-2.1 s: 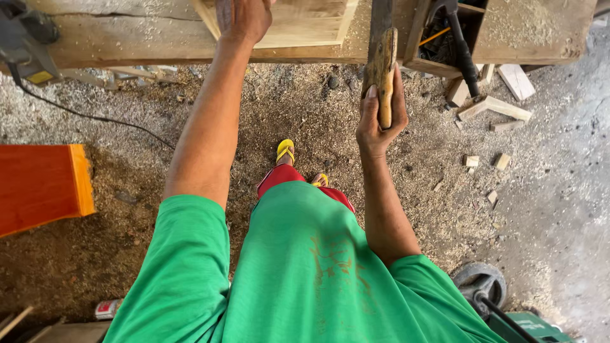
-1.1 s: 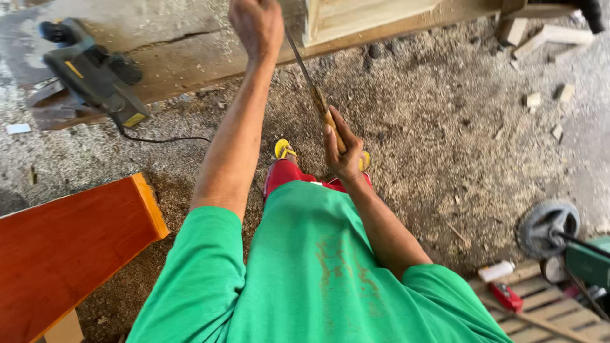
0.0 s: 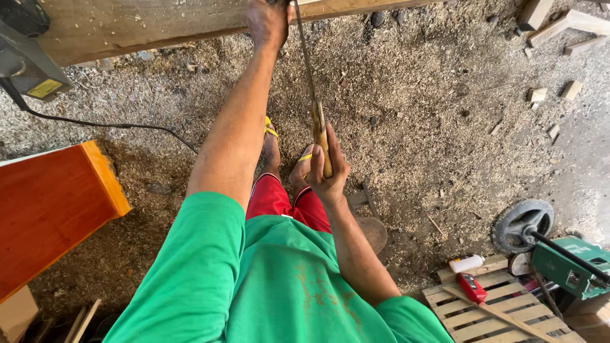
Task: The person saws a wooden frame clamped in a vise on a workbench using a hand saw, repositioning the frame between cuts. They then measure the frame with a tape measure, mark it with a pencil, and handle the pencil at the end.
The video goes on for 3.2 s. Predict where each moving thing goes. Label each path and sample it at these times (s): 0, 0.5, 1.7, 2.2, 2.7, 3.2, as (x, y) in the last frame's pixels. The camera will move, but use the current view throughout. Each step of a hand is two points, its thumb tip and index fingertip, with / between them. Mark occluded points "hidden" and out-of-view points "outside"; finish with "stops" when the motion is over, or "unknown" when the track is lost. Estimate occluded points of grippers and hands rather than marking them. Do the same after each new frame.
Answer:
hand saw with wooden handle: (312, 88) (313, 83) (309, 57) (311, 65) (315, 77) (318, 88)
right hand: (319, 145)/(330, 122) (320, 137)/(330, 115) (315, 117)/(327, 95) (319, 124)/(330, 101) (322, 134)/(332, 111) (325, 145)/(336, 122)

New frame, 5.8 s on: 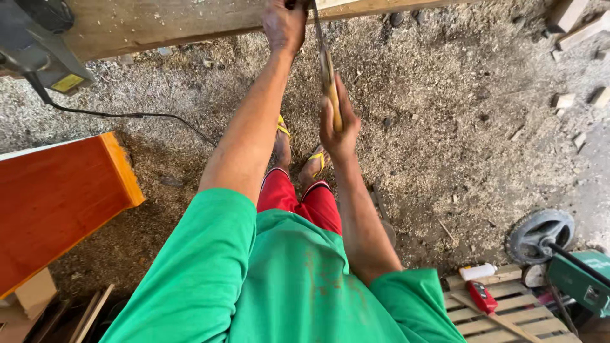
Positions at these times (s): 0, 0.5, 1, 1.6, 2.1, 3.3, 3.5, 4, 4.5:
hand saw with wooden handle: (324, 52) (327, 68) (329, 79) (330, 95) (329, 90) (323, 54) (321, 62) outside outside
pale wooden frame: (335, 3) (335, 3) (335, 3) (335, 3) (335, 3) (335, 3) (335, 3) outside outside
right hand: (329, 111)/(341, 89) (334, 124)/(343, 103) (336, 134)/(346, 112) (339, 150)/(348, 128) (339, 148)/(346, 125) (332, 110)/(342, 88) (344, 133)/(353, 106) (443, 96)/(468, 41) outside

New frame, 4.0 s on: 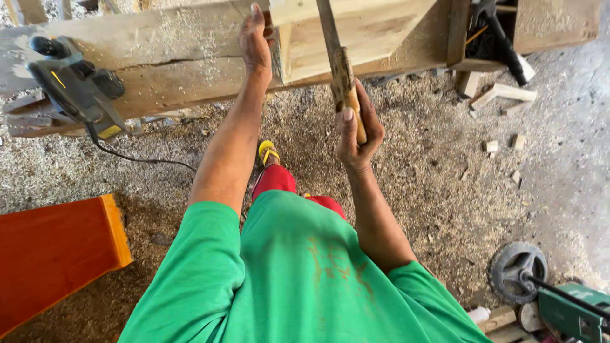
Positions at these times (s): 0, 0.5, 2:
hand saw with wooden handle: (337, 57) outside outside
pale wooden frame: (348, 33) outside outside
left hand: (256, 4)/(268, 8) (301, 10)/(311, 10) outside
right hand: (350, 110)/(357, 83) (331, 11)/outside outside

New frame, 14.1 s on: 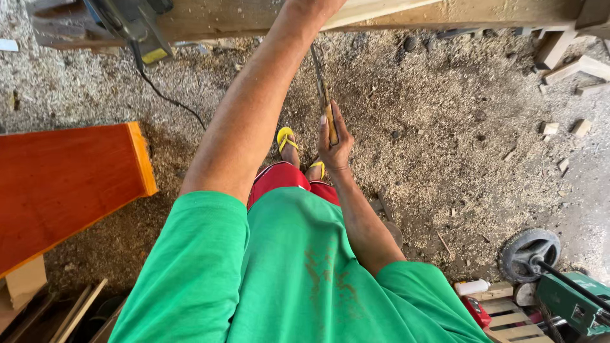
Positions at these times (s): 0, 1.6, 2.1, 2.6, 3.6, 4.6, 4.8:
right hand: (325, 118)/(335, 100) (325, 130)/(335, 113) (325, 123)/(334, 105) (322, 117)/(331, 99) (318, 127)/(333, 102) (323, 127)/(334, 104) (325, 125)/(336, 104)

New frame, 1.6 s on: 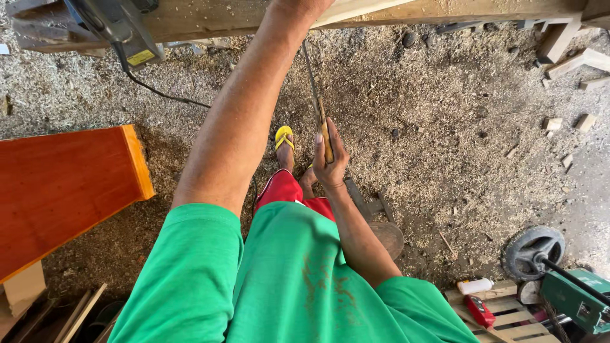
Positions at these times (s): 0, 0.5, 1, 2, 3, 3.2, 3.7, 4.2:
hand saw with wooden handle: (316, 95) (315, 88) (313, 81) (312, 77) (314, 80) (314, 80) (317, 84) (320, 94)
right hand: (320, 133)/(330, 115) (319, 125)/(329, 107) (316, 119)/(326, 101) (313, 130)/(328, 104) (318, 130)/(329, 106) (320, 128)/(330, 106) (325, 135)/(333, 112) (327, 145)/(336, 122)

